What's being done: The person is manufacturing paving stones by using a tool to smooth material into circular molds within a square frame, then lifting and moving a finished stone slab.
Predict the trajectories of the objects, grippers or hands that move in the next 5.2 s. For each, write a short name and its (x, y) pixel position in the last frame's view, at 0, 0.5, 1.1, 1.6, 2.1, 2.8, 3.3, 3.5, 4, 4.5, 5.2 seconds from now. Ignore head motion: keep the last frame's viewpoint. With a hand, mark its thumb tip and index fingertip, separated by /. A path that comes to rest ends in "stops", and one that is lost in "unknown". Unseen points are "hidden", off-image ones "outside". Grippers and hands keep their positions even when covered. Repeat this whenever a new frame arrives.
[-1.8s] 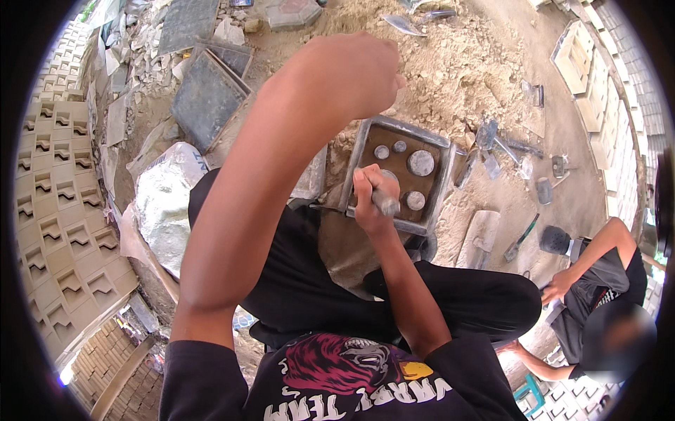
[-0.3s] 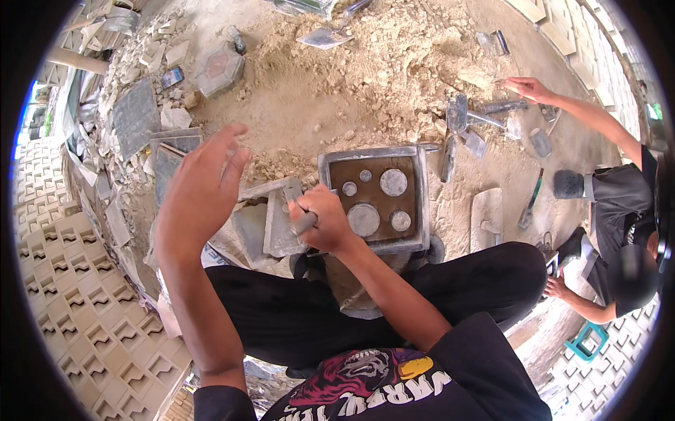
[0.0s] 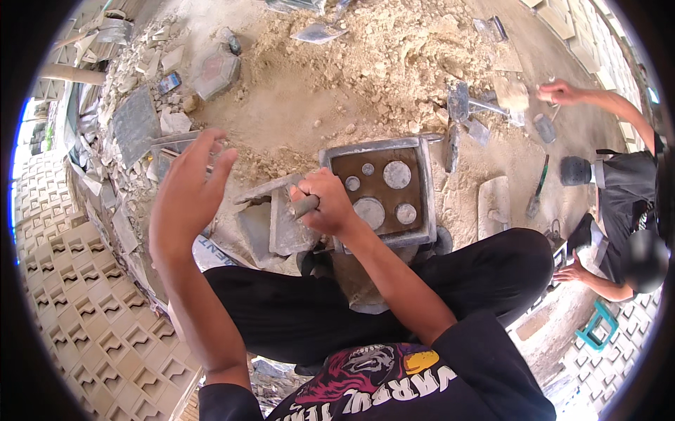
metal tamper with flat rectangular head: (302, 203) (299, 215) (287, 211) (324, 161) (332, 160) (342, 149) (355, 143) (374, 146) (404, 150) (425, 172) (441, 190)
left hand: (230, 158)/(221, 141) (238, 164)/(225, 148) (243, 164)/(228, 148) (256, 152)/(237, 131) (275, 108)/(255, 100) (298, 136)/(270, 113) (313, 131)/(283, 107) (327, 135)/(296, 107) (328, 141)/(297, 115) (340, 135)/(311, 110) (356, 159)/(330, 132)
right hand: (290, 196)/(311, 208) (290, 201)/(298, 206) (290, 198)/(291, 198) (301, 163)/(309, 169) (307, 153)/(331, 159) (319, 125)/(333, 116) (335, 107)/(345, 105) (358, 112)/(366, 105) (405, 122)/(410, 112) (424, 156)/(440, 137) (441, 151)/(440, 173)

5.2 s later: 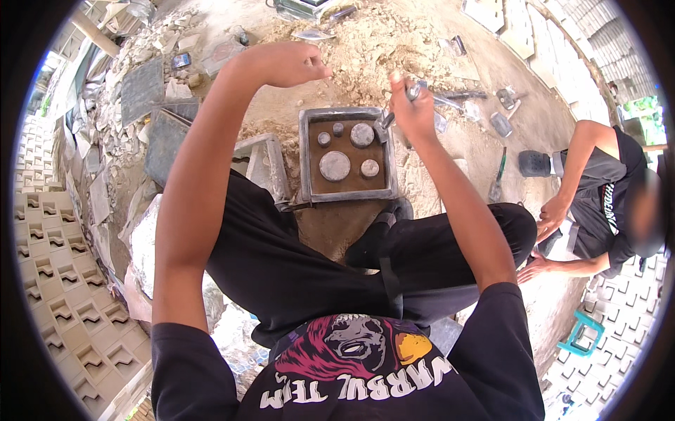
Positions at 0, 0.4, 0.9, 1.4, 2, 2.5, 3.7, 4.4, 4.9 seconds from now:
metal tamper with flat rectangular head: (394, 114) (388, 123) (362, 137) (361, 152) (373, 163) (350, 172) (326, 167) (321, 147) (328, 156)
left hand: (330, 74)/(314, 68) (338, 78)/(320, 69) (333, 80)/(317, 71) (329, 82)/(314, 73) (337, 79)/(322, 71) (337, 87)/(319, 79) (328, 78)/(312, 73) (318, 72)/(305, 73) (323, 72)/(307, 69)
right hand: (391, 77)/(393, 103) (396, 75)/(391, 108) (341, 93)/(354, 127) (332, 132)/(346, 159) (362, 131)/(378, 156) (318, 167)/(328, 179) (298, 161)/(307, 173) (300, 125)/(316, 157) (301, 134)/(315, 164)

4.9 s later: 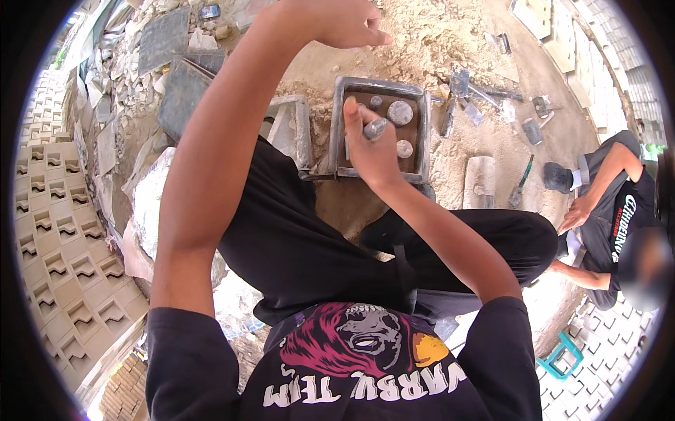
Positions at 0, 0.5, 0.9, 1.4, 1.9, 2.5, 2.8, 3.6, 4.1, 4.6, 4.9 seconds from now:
metal tamper with flat rectangular head: (371, 131) (377, 121) (368, 115) (364, 116) (361, 139) (373, 151) (376, 146) (366, 150) (373, 147) (385, 147) (404, 150)
left hand: (380, 40)/(359, 34) (374, 39)/(348, 33) (371, 33)/(343, 28) (371, 35)/(346, 29) (364, 33)/(347, 31) (369, 37)/(353, 32) (369, 40)/(355, 36) (366, 42)/(351, 41) (367, 43)/(351, 43) (381, 47)/(360, 37) (382, 53)/(362, 43)
right hand: (347, 102)/(355, 137) (366, 81)/(355, 121) (357, 72)/(356, 112) (336, 84)/(359, 119) (342, 119)/(352, 141) (350, 153)/(360, 164) (351, 149)/(362, 164) (338, 155)/(341, 146) (345, 142)/(351, 147) (363, 134)/(368, 147) (396, 130)/(412, 153)

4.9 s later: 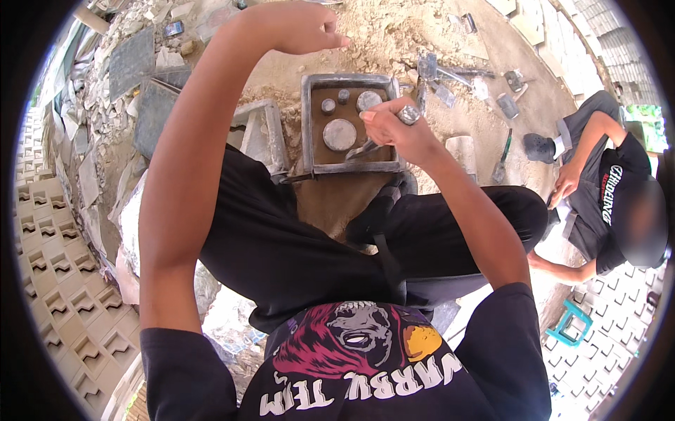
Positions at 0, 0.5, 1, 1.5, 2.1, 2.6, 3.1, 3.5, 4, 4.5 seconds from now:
metal tamper with flat rectangular head: (378, 139) (393, 153) (400, 139) (371, 92) (341, 66) (340, 56) (380, 58) (399, 67) (422, 90) (431, 83)
left hand: (345, 45)/(325, 38) (362, 49)/(339, 39) (364, 49)/(342, 39) (342, 49)/(324, 38) (308, 24)/(301, 21) (297, 22)/(291, 19) (318, 39)/(314, 35) (352, 56)/(345, 44) (364, 73)/(364, 58) (394, 93)/(396, 79)
right hand: (367, 120)/(387, 142) (386, 137)/(401, 160) (407, 102)/(399, 136) (365, 45)/(367, 84) (327, 13)/(337, 49) (312, 21)/(334, 33) (367, 20)/(373, 35) (401, 11)/(398, 41) (450, 35)/(436, 59) (458, 5)/(457, 45)

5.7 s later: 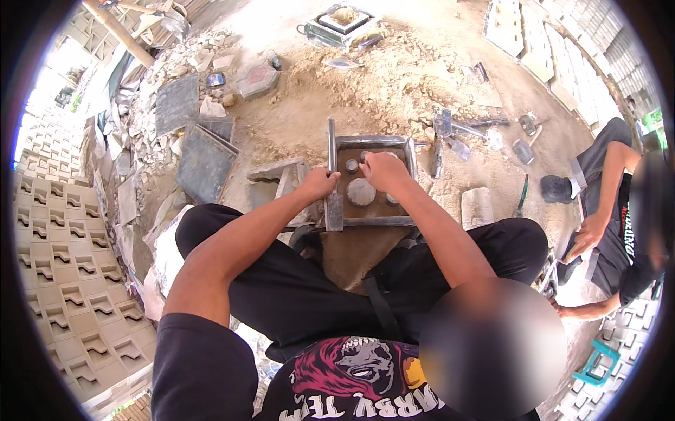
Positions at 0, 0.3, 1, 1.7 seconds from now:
narrow metal trowel: (437, 158) (437, 158) (437, 149) (435, 127)
left hand: (340, 175)/(328, 186) (346, 176)/(330, 184) (374, 149)/(367, 139) (385, 154)/(381, 134)
right hand: (363, 167)/(372, 167) (373, 169)/(381, 169) (430, 156)/(441, 158) (434, 134)/(439, 144)

